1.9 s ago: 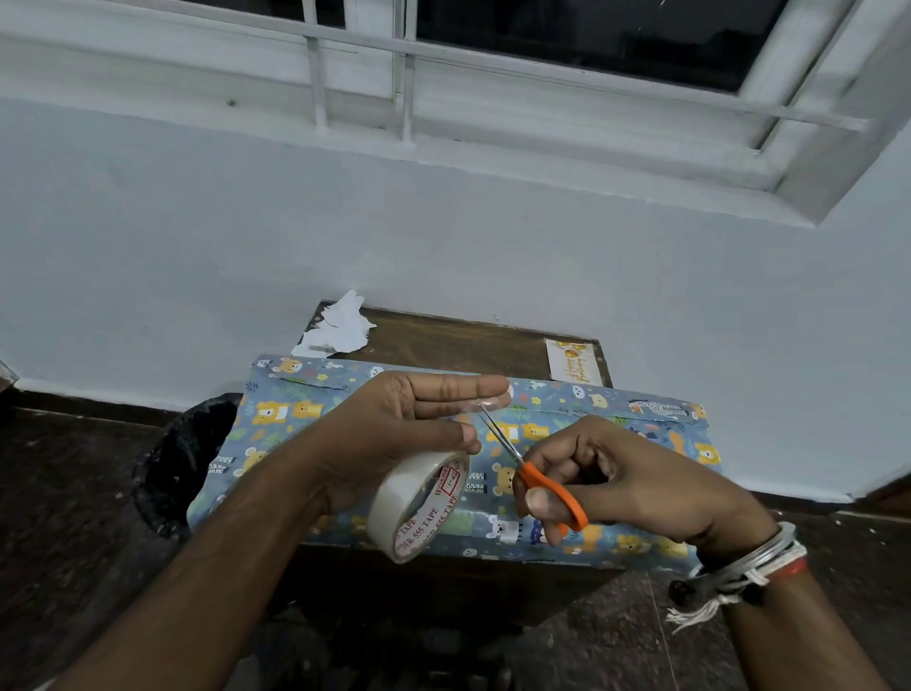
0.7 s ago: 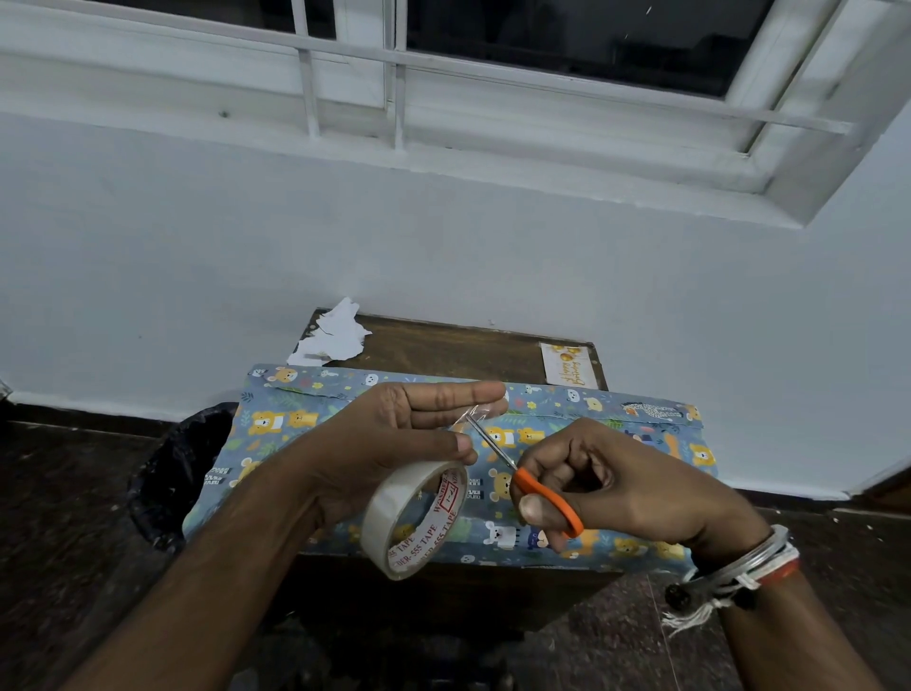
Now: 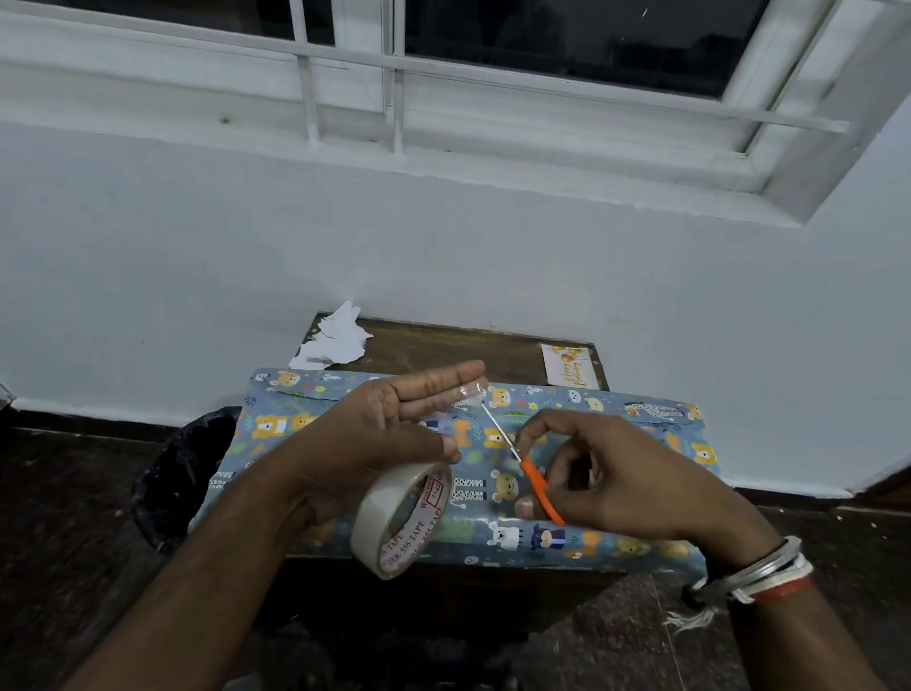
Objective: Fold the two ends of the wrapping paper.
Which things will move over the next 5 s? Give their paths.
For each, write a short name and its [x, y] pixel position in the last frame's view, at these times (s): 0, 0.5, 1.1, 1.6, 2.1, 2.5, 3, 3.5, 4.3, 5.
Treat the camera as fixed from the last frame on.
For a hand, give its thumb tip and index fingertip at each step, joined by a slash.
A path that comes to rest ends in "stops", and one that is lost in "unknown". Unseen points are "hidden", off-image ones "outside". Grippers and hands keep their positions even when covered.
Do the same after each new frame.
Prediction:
roll of clear tape: [401, 520] [398, 509] [387, 507] [350, 520] [347, 518] [344, 514] [356, 482] [406, 490] [462, 470] [438, 476]
orange-handled scissors: [528, 467] [509, 460] stops
small piece of clear tape: [473, 389] [459, 369] [429, 357] [404, 368] [383, 396] [385, 396] hidden hidden hidden hidden
left hand: [461, 458]/[488, 376] [447, 436]/[453, 330] [431, 437]/[421, 317] [399, 462]/[372, 351] [385, 450]/[345, 359] [384, 449]/[340, 360] [393, 416]/[334, 333] [437, 412]/[407, 313] [481, 400]/[451, 326] [471, 404]/[447, 327]
right hand: [518, 508]/[521, 468] [502, 427]/[490, 408] [436, 352]/[468, 339] [416, 360]/[451, 325] [389, 392]/[410, 350] [390, 393]/[410, 357] [401, 388]/[410, 369] [434, 391]/[432, 394] [486, 357]/[485, 362] [508, 367]/[535, 368]

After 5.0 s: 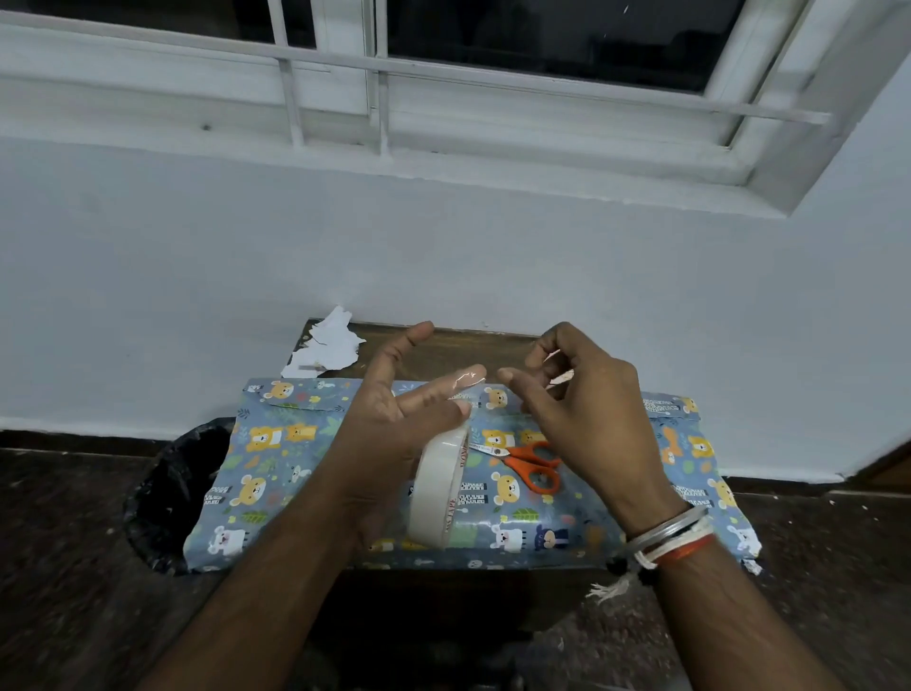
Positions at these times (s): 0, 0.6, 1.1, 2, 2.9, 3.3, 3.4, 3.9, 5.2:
roll of clear tape: [438, 482] [411, 473] [407, 478] [415, 507] [415, 521] [418, 525] [416, 525] [418, 528] [457, 507]
orange-handled scissors: [521, 460] [521, 463] [521, 404] [521, 478] [521, 482] [526, 482] [526, 481] [520, 478] [536, 449]
small piece of clear tape: hidden hidden hidden hidden hidden hidden [476, 426] [477, 412] [503, 365]
left hand: [469, 407]/[442, 330] [446, 402]/[464, 355] [445, 403]/[466, 364] [459, 434]/[482, 390] [464, 452]/[492, 407] [465, 453]/[496, 406] [467, 453]/[499, 406] [467, 458]/[500, 399] [495, 436]/[499, 332]
right hand: [505, 368]/[532, 368] [534, 461]/[523, 443] [506, 436]/[509, 409] [510, 493]/[522, 516] [519, 507]/[515, 514] [521, 506]/[521, 513] [522, 507]/[524, 515] [513, 502]/[509, 508] [507, 364]/[512, 359]

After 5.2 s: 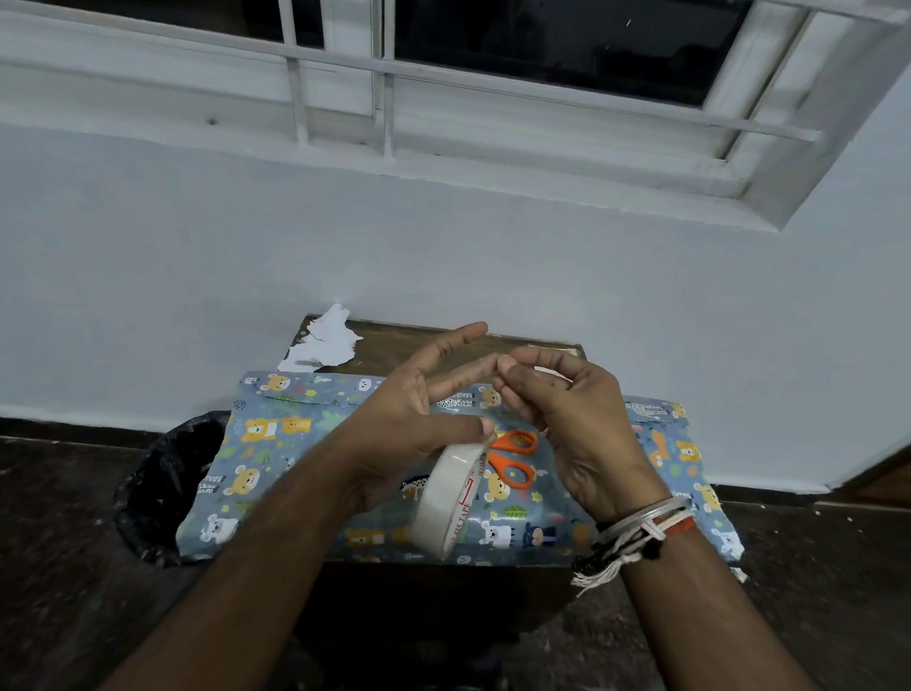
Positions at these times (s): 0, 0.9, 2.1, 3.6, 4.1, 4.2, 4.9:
roll of clear tape: [448, 502] [499, 521] [500, 522] [482, 480] [482, 481] [485, 482] [501, 477]
small piece of clear tape: [498, 365] [566, 405] hidden hidden hidden hidden hidden
left hand: [488, 433]/[495, 332] [551, 465]/[537, 363] [551, 467]/[525, 365] [519, 427]/[491, 336] [521, 428]/[492, 335] [520, 425]/[491, 333] [508, 412]/[493, 321]
right hand: [502, 364]/[507, 359] [565, 406]/[602, 387] [548, 409]/[583, 384] [598, 418]/[585, 386] [628, 419]/[614, 379] [625, 414]/[610, 380] [510, 403]/[505, 403]

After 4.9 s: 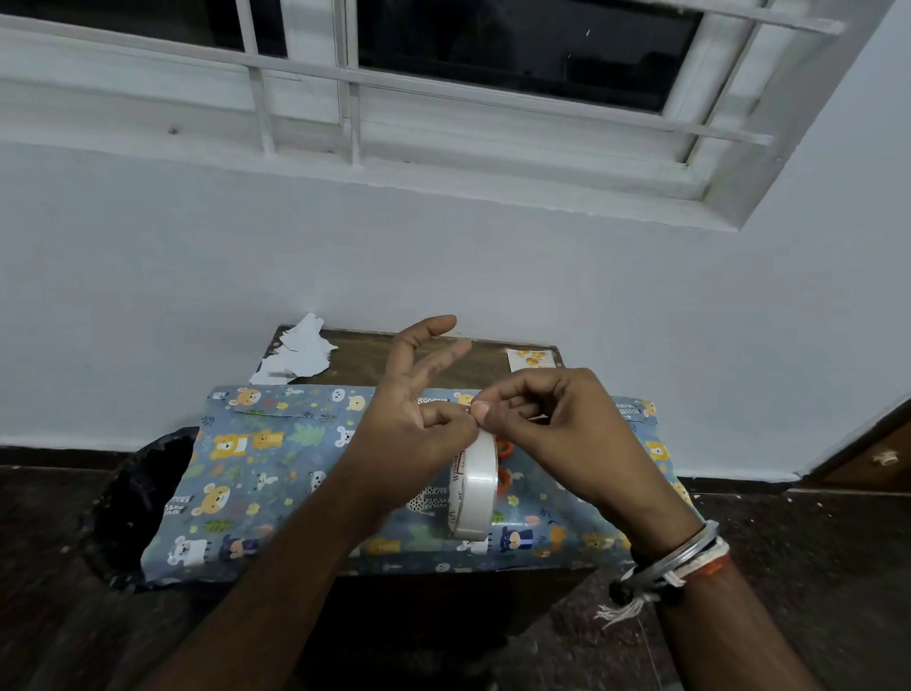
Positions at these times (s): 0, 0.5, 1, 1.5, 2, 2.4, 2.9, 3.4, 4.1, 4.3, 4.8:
roll of clear tape: [474, 483] [473, 436] [468, 440] [477, 431] [470, 388] [522, 346] [521, 366] stops
orange-handled scissors: [503, 462] [503, 462] [503, 462] [503, 462] [503, 462] [503, 462] [464, 444] [537, 372] [529, 383] stops
box in blue animal-print wrapping paper: [424, 479] [424, 479] [424, 479] [424, 479] [424, 479] [424, 479] [424, 479] [424, 479] [444, 487] [453, 503] [487, 553]
left hand: [480, 417]/[462, 327] [494, 411]/[456, 408] [488, 393]/[491, 417] [485, 407]/[481, 434] [479, 397]/[473, 408] [455, 391]/[445, 371] [440, 387]/[441, 380] [435, 377]/[439, 380] [492, 579]/[451, 594] [471, 587]/[439, 629] [454, 649]/[383, 654]
right hand: [481, 408]/[477, 409] [494, 377]/[491, 375] [498, 375]/[494, 375] [489, 384]/[478, 376] [487, 369]/[486, 366] [530, 360]/[525, 350] [462, 445]/[461, 413] [519, 380]/[528, 368] [488, 408]/[497, 396] [491, 429]/[505, 416] [558, 507]/[566, 477]

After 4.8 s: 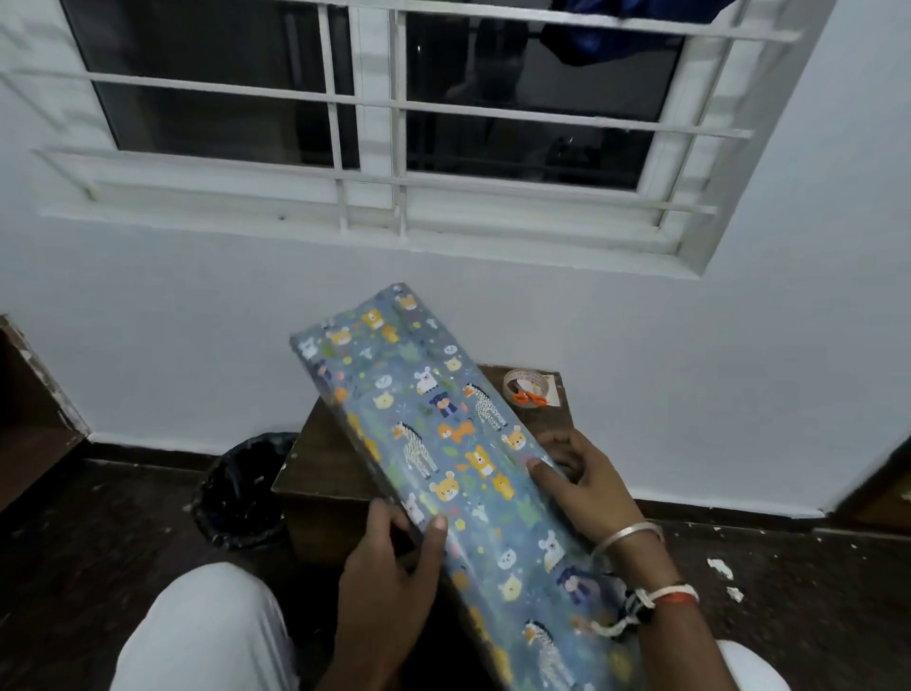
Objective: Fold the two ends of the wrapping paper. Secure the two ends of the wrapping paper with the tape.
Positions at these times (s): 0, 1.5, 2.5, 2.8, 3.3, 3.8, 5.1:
box in blue animal-print wrapping paper: [470, 477] [445, 463] stops
left hand: [442, 516]/[404, 527] [451, 516]/[435, 464] [491, 507]/[503, 476] [489, 526]/[500, 487] [480, 553]/[500, 479] [488, 529]/[508, 482] [481, 516]/[491, 454]
right hand: [527, 466]/[533, 446] [478, 516]/[489, 472] [499, 529]/[506, 519] [495, 533]/[517, 536] [489, 560]/[512, 550] [500, 527]/[513, 528] [478, 533]/[505, 556]

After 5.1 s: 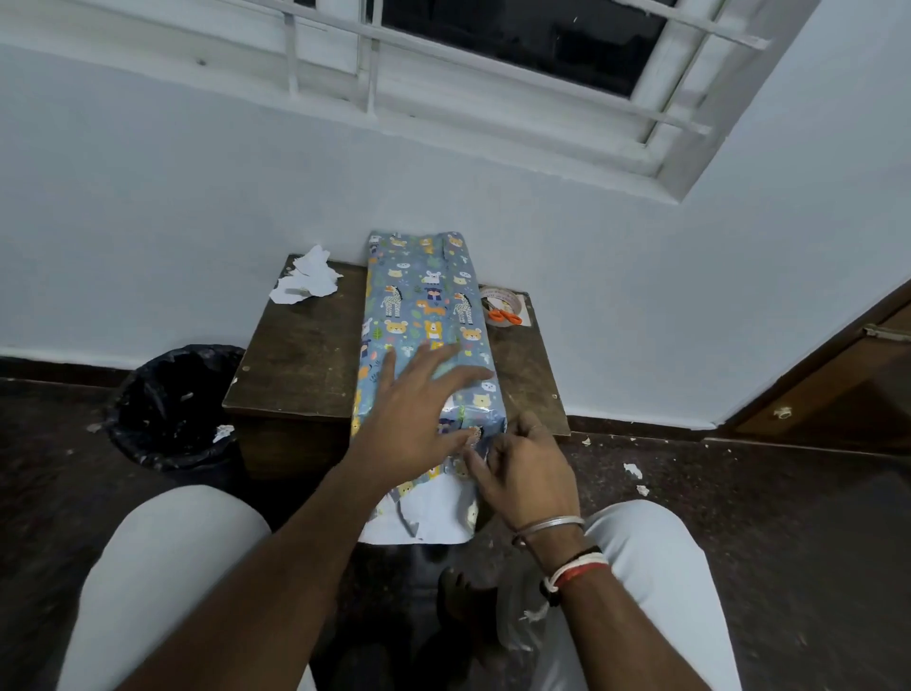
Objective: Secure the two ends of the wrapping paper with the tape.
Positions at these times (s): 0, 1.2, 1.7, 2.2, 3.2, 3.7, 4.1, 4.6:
left hand: [471, 432]/[486, 370] [359, 430]/[354, 410] [366, 449]/[354, 409] [374, 474]/[335, 405] [377, 443]/[323, 363] [426, 439]/[424, 373] [474, 452]/[497, 407] [475, 431]/[495, 416]
right hand: [465, 448]/[496, 469] [400, 448]/[398, 375] [390, 436]/[398, 371] [387, 442]/[396, 373] [387, 437]/[396, 372] [465, 437]/[502, 399] [473, 454]/[499, 458] [477, 452]/[496, 463]

